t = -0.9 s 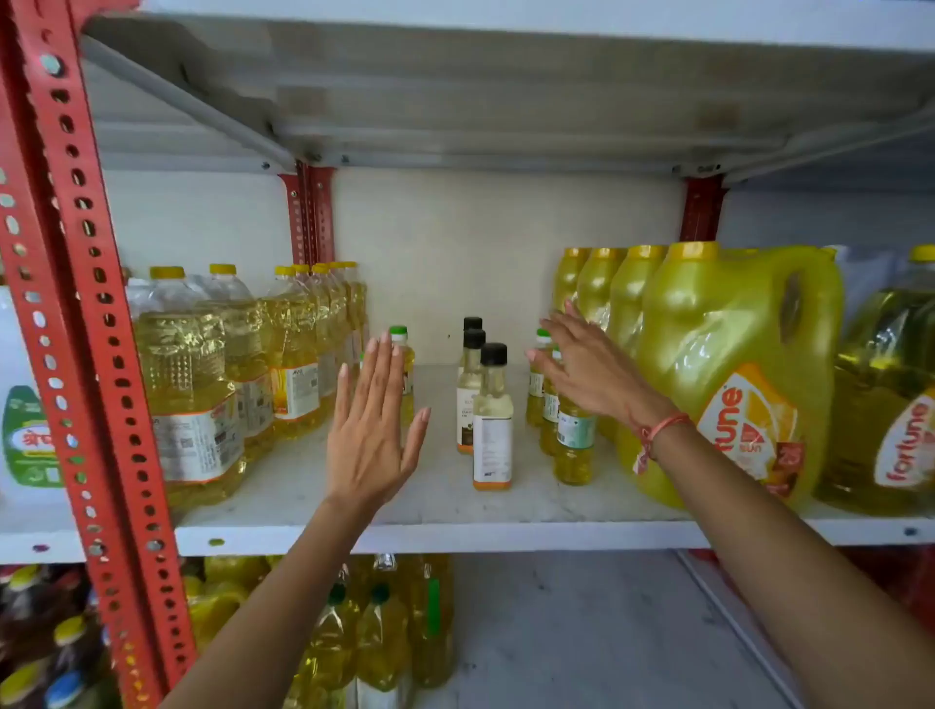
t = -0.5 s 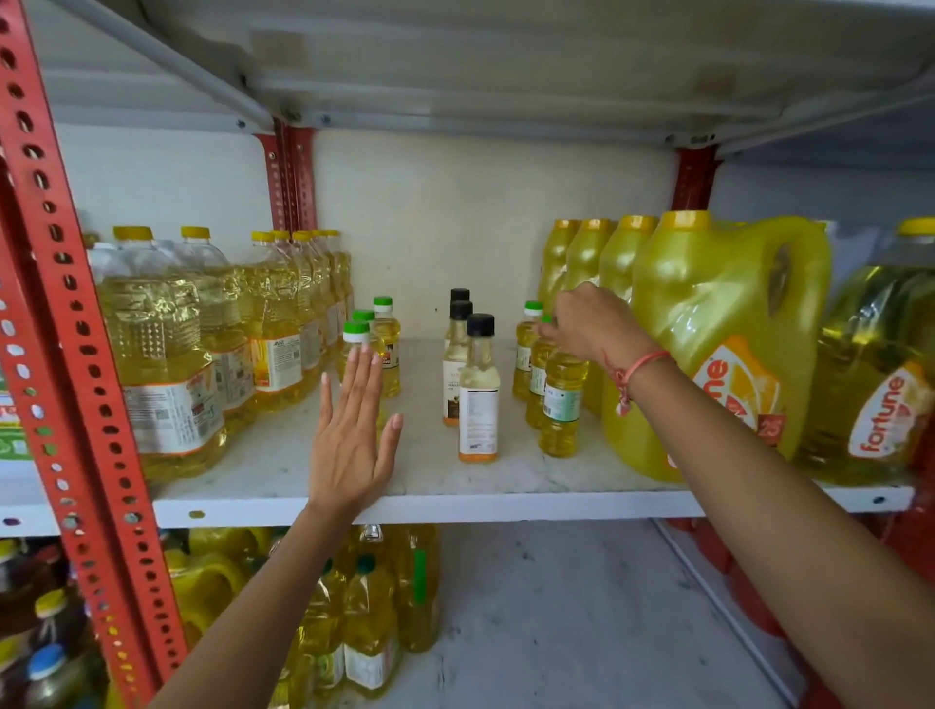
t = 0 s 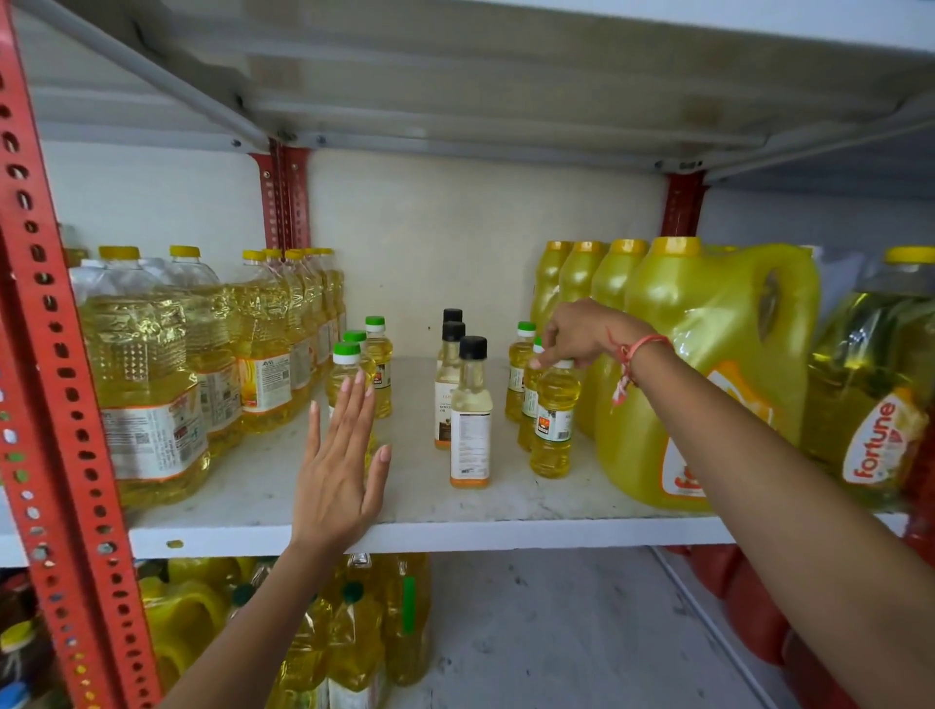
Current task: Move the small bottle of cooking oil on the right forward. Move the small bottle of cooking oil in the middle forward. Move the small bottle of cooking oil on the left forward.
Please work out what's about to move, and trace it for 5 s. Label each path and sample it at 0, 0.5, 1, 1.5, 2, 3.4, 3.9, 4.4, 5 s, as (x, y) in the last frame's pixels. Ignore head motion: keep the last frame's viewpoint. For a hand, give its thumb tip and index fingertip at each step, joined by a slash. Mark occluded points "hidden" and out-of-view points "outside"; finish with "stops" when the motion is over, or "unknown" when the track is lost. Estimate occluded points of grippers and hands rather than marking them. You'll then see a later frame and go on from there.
small green-capped oil bottle: (554, 418) (557, 424) (572, 444) (539, 414) stops
small black-capped oil bottle with white label: (470, 415) (470, 415) (470, 415) (470, 415) (454, 420) (448, 449) stops
small green-capped oil bottle: (343, 387) (343, 387) (343, 387) (343, 387) (343, 387) (343, 387) (313, 411) (286, 437) (277, 452)
left hand: (386, 436)/(373, 383) (383, 437)/(369, 382) (382, 439)/(368, 384) (376, 465)/(349, 408) (374, 466)/(348, 408) (299, 470)/(276, 414) (295, 469)/(273, 412) (286, 467)/(271, 411) (268, 464)/(255, 411)
right hand: (536, 367)/(550, 357) (556, 383)/(551, 368) (574, 394)/(558, 378) (430, 340)/(478, 348) (452, 362)/(446, 347) (307, 353)/(354, 350) (334, 365)/(341, 354) (325, 378)/(318, 366) (315, 397)/(301, 378)

